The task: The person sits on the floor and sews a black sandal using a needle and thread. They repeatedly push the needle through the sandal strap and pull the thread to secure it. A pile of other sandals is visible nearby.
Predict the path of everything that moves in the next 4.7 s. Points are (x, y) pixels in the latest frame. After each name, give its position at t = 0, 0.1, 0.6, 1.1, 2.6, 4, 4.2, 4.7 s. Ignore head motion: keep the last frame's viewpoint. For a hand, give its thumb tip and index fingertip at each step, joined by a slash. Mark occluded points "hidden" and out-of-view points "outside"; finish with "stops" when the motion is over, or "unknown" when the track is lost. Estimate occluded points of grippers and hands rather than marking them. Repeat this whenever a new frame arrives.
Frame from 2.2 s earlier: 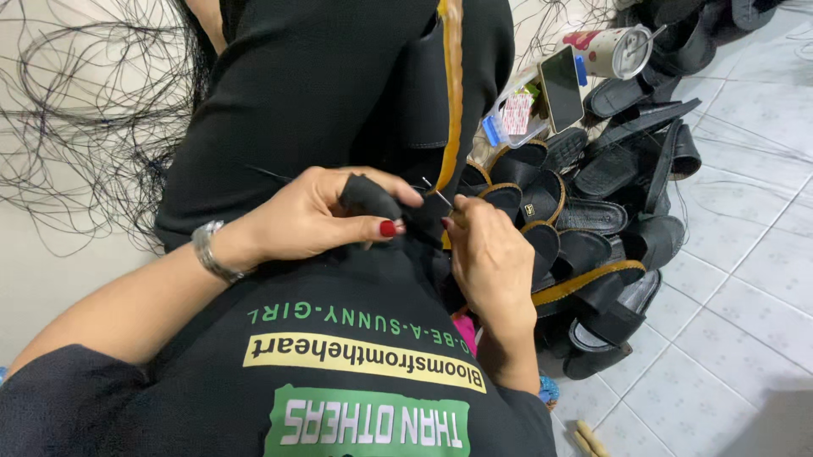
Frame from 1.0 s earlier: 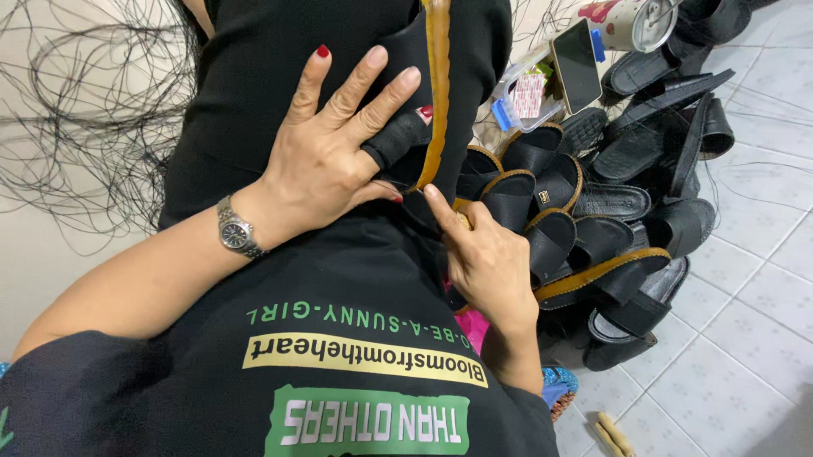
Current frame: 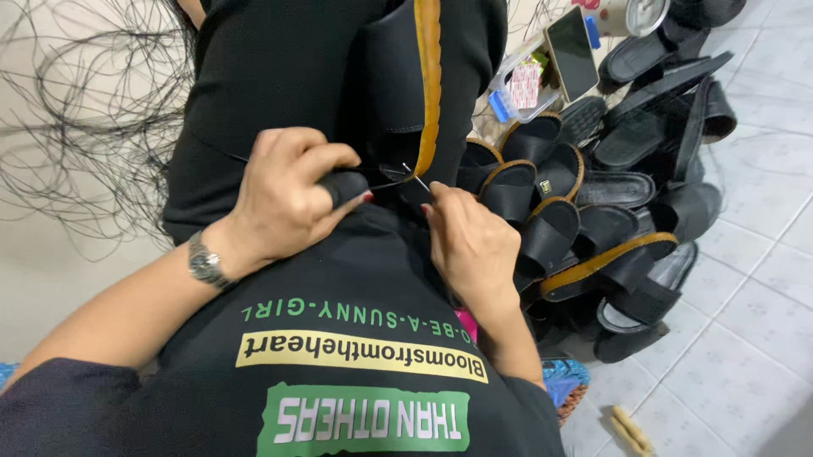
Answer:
black sandal with tan sole: (406, 74) (406, 74) (401, 74) (401, 70) (398, 73) (398, 73) (402, 64) (400, 56)
wooden-handled sewing awl: (438, 199) (436, 196) (466, 231) (467, 228) (523, 216) (455, 197) (452, 192) (433, 183)
black sewing thread: (385, 185) (403, 186) (430, 195) (421, 194) (428, 208) (251, 100) stops
left hand: (372, 201)/(329, 204) (382, 219)/(363, 220) (386, 193)/(398, 179) (403, 172)/(404, 144) (342, 166)/(323, 157) (367, 198)/(345, 101) (387, 178)/(354, 150) (395, 128)/(361, 131)
right hand: (430, 206)/(429, 181) (435, 204)/(428, 179) (481, 249)/(454, 208) (430, 224)/(434, 213) (527, 187)/(525, 160) (451, 208)/(420, 170) (452, 214)/(420, 161) (429, 193)/(408, 155)

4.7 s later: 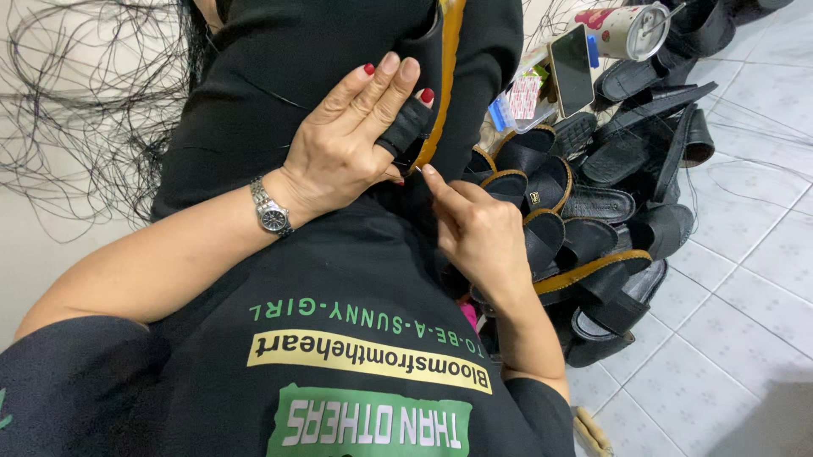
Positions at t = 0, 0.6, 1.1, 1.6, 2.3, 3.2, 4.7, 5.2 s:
black sandal with tan sole: (432, 70) (431, 84) (431, 84) (437, 85) (411, 75) (408, 81) (377, 114) (374, 119)
wooden-handled sewing awl: (447, 197) (441, 199) (437, 200) (493, 246) (531, 207) (609, 228) (421, 226) (377, 215)
black sewing thread: (273, 96) (406, 183) (408, 187) (455, 208) (462, 197) (449, 187) (381, 198) (381, 198)
left hand: (418, 141)/(379, 138) (393, 215)/(383, 201) (393, 193)/(395, 185) (410, 194)/(422, 159) (413, 194)/(371, 182) (380, 201)/(349, 198) (350, 203)/(307, 210) (354, 202)/(316, 215)
right hand: (441, 205)/(425, 167) (442, 210)/(432, 187) (438, 206)/(432, 190) (475, 247)/(477, 217) (514, 200)/(513, 203) (602, 210)/(610, 201) (426, 254)/(406, 217) (384, 227)/(362, 196)

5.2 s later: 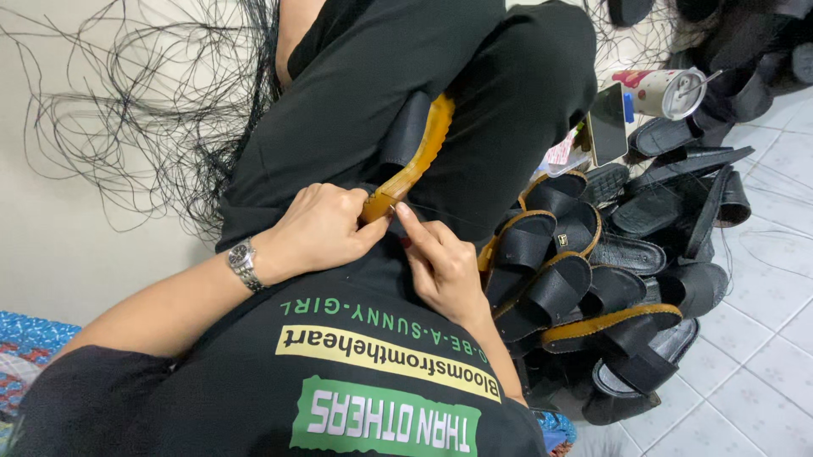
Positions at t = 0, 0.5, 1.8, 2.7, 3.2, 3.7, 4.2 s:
wooden-handled sewing awl: (409, 228) (404, 224) (407, 215) (431, 246) (464, 271) (460, 256) (605, 349)
black sewing thread: (426, 207) (426, 207) (391, 204) (405, 224) (424, 250) (429, 238) (452, 245)
left hand: (389, 215)/(352, 224) (380, 221)/(354, 224) (356, 228)/(358, 216) (366, 201)/(355, 212) (394, 204)/(374, 176) (399, 210)/(378, 189) (388, 214)/(355, 215)
right hand: (413, 241)/(398, 209) (399, 226)/(405, 191) (400, 229)/(399, 213) (437, 255)/(422, 239) (419, 273)/(445, 240) (454, 256)/(455, 248) (669, 371)/(671, 381)

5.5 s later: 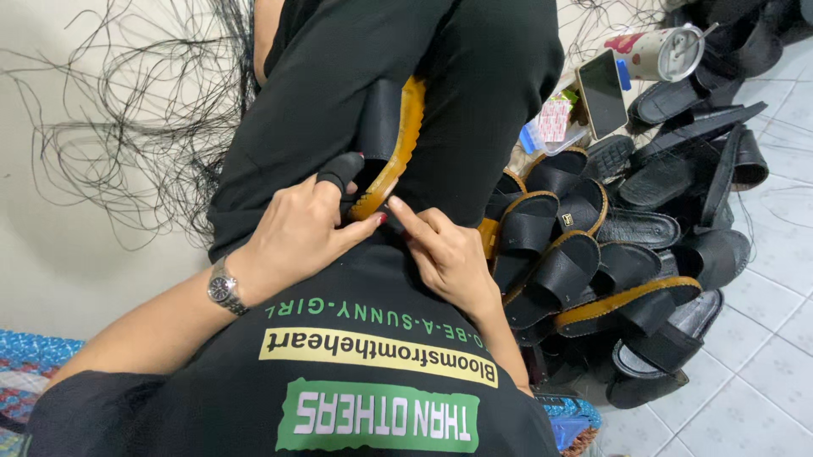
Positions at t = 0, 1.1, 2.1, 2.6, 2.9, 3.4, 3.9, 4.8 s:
black sandal with tan sole: (391, 135) (390, 134) (387, 126) (390, 126) (391, 126) (385, 127) (405, 151) (400, 140)
wooden-handled sewing awl: (406, 226) (394, 209) (424, 260) (449, 242) (430, 236) (440, 235) (520, 268) (423, 197)
black sewing thread: hidden (343, 195) (386, 214) (392, 217) (394, 214) (399, 217) (449, 248) hidden
left hand: (385, 216)/(351, 198) (330, 219)/(323, 199) (341, 193)/(327, 197) (345, 192)/(334, 203) (356, 200)/(340, 168) (369, 199)/(340, 185) (406, 232)/(381, 208) (373, 181)/(371, 97)
right hand: (413, 235)/(392, 203) (389, 212)/(391, 168) (435, 259)/(412, 241) (418, 244)/(418, 233) (425, 245)/(421, 230) (442, 242)/(441, 232) (521, 271)/(543, 233) (395, 197)/(447, 119)

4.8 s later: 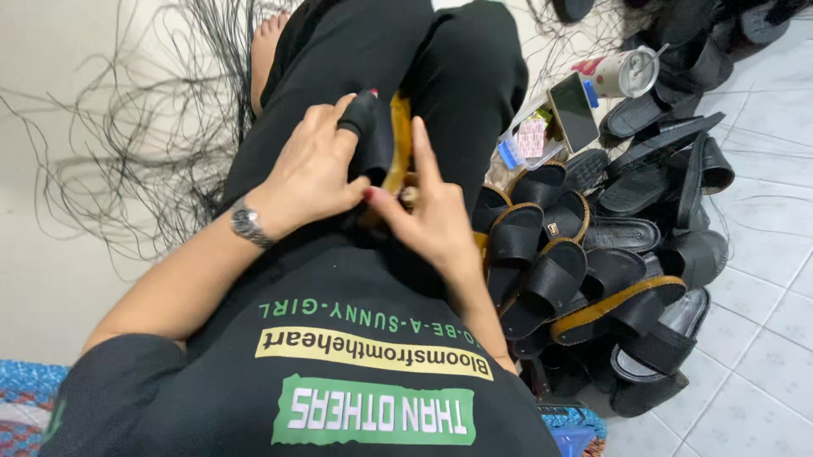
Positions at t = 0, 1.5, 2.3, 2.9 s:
black sandal with tan sole: (386, 150) (414, 116) (424, 107) (437, 120)
wooden-handled sewing awl: (409, 196) (457, 208) (432, 204) (472, 227)
left hand: (363, 187)/(358, 112) (401, 203)/(359, 172) (402, 211)/(369, 177) (259, 35)/(250, 45)
right hand: (383, 198)/(426, 126) (460, 217)/(427, 180) (428, 206)/(413, 183) (494, 129)/(504, 117)

